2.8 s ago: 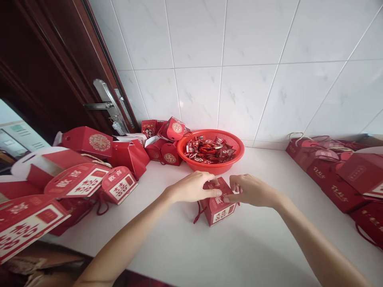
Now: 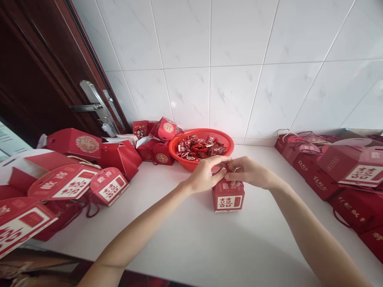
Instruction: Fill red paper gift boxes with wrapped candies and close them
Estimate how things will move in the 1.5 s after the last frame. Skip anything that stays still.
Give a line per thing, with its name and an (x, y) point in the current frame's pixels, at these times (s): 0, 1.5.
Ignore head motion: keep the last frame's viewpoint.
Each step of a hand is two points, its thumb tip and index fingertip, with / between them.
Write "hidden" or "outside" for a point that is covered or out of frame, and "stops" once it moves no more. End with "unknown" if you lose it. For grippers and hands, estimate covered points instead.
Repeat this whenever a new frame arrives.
left hand: (227, 170)/(235, 161) (229, 187)/(227, 177)
right hand: (224, 178)/(229, 180) (226, 166)/(230, 161)

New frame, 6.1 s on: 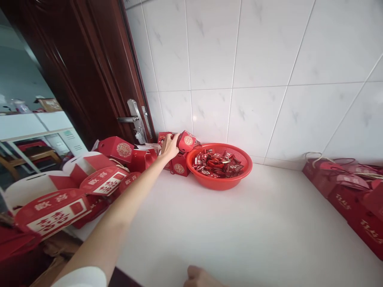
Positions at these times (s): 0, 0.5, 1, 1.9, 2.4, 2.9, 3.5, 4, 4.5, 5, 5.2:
red gift box with round gold emblem: (186, 143) (188, 138) (211, 160) (222, 217) (222, 224) (229, 225) (226, 229) (229, 235) (227, 224) (224, 219) (221, 215)
left hand: (175, 147)/(180, 135) (185, 137)/(187, 134) (203, 140)/(202, 146) (229, 197)/(228, 198) (223, 217)/(231, 210) (219, 231)/(238, 209) (227, 222)/(226, 212) (217, 232)/(231, 205) (212, 226)/(226, 191) (212, 221)/(216, 193) (211, 216)/(215, 185)

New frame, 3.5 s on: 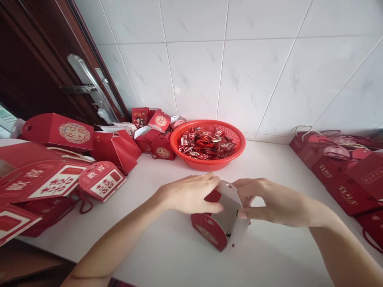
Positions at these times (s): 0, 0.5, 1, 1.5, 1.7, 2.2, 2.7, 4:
red gift box with round gold emblem: (220, 218) (224, 222) (221, 211) (217, 205) (214, 201) (207, 197) stops
left hand: (221, 211)/(219, 198) (210, 223)/(224, 190) (205, 216)/(218, 174) (204, 211)/(207, 177) (202, 205)/(205, 168) (198, 159)/(202, 148) (192, 146)/(196, 138) (204, 136)/(204, 134)
right hand: (237, 216)/(251, 216) (245, 237)/(224, 205) (241, 223)/(219, 189) (234, 214)/(218, 174) (230, 211)/(216, 172) (234, 185)/(224, 163) (239, 167)/(230, 157) (217, 140)/(216, 143)

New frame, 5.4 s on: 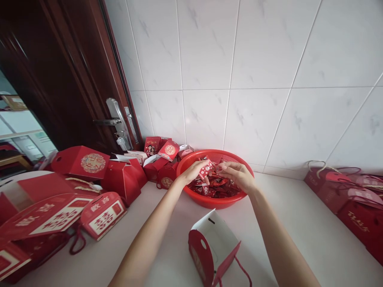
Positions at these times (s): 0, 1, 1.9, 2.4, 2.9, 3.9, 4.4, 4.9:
handful of red wrapped candies: (210, 169) (215, 166) (217, 172) (223, 170) (223, 170) (224, 171) (225, 169) (227, 169)
left hand: (212, 159)/(217, 168) (210, 161)/(215, 159) (223, 166)/(220, 168) (208, 191)/(204, 189) (212, 173)/(211, 174) (194, 179)/(199, 168) (199, 177)/(201, 173) (206, 166)/(200, 169)
right hand: (222, 167)/(220, 166) (221, 170)/(226, 167) (218, 167)/(217, 165) (224, 164)/(226, 165) (225, 165)/(226, 164) stops

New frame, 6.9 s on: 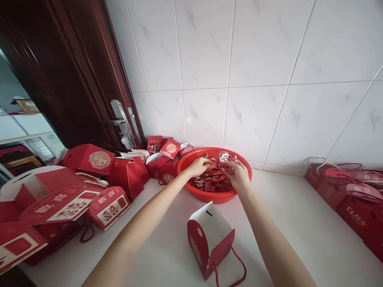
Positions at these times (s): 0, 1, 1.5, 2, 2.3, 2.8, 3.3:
handful of red wrapped candies: (226, 162) (220, 157) (222, 155) (220, 155) (222, 154) (221, 155) (225, 155)
left hand: (211, 166)/(214, 165) (207, 154)/(208, 155) (214, 164)/(210, 155) (209, 160)/(208, 157) (211, 162)/(209, 155) (212, 165)/(210, 158) (207, 158)/(210, 153)
right hand: (224, 160)/(232, 162) (219, 158)/(222, 154) (214, 159)/(223, 150) (213, 160)/(221, 150) (214, 158)/(223, 149) (213, 161)/(222, 149) (217, 156)/(225, 149)

